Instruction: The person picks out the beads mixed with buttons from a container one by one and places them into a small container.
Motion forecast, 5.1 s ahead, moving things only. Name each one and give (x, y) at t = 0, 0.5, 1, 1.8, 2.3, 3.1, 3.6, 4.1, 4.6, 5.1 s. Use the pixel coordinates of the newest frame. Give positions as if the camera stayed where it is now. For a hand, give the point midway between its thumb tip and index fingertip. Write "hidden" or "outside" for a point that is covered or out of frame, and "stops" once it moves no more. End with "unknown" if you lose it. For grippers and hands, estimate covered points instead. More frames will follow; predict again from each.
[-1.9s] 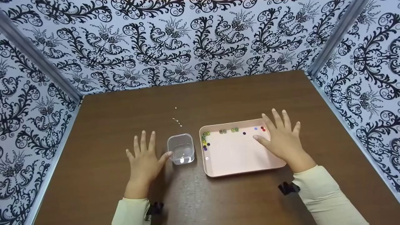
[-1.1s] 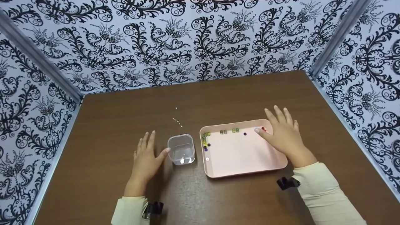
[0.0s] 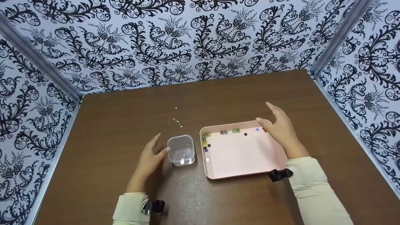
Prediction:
right hand: (263, 112) (259, 112) (252, 118) (245, 123) (242, 126) (240, 130) (239, 132) stops

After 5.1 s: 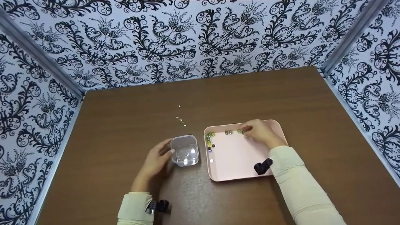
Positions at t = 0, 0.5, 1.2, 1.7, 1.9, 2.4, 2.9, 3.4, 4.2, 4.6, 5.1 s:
green glass bead: (243, 132) (243, 133) (244, 134) (245, 133) (244, 131) (241, 128) (240, 126) (238, 124) (233, 125) (228, 127) (222, 126)
right hand: (244, 134) (245, 134) (244, 135) (246, 132) (245, 130) (242, 127) (242, 125) (239, 124) (234, 126) (230, 127) (224, 127)

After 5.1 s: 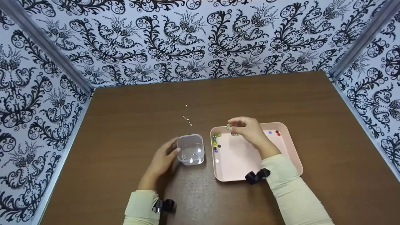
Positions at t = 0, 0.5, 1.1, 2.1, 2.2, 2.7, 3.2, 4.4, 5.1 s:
green glass bead: (229, 127) (221, 128) (207, 132) (193, 140) (192, 141) (190, 143) (189, 145) (183, 156) (183, 156)
right hand: (231, 127) (222, 128) (207, 132) (192, 140) (192, 141) (190, 143) (189, 145) (187, 142) (194, 142)

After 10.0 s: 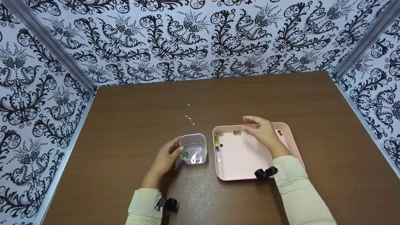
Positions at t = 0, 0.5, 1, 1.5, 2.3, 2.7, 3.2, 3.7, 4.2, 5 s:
right hand: (245, 124) (244, 127) (246, 131) (248, 132) stops

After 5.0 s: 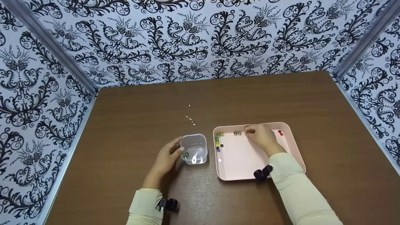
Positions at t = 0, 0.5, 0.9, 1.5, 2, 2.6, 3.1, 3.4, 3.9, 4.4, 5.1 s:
yellowish glass bead: (246, 134) (247, 133) (246, 132) (247, 130) (246, 129) (245, 129) (242, 127) (240, 127) (235, 128) (230, 129) (222, 132)
right hand: (248, 135) (248, 133) (247, 133) (248, 129) (247, 129) (246, 128) (244, 126) (241, 126) (236, 128) (230, 130) (223, 132)

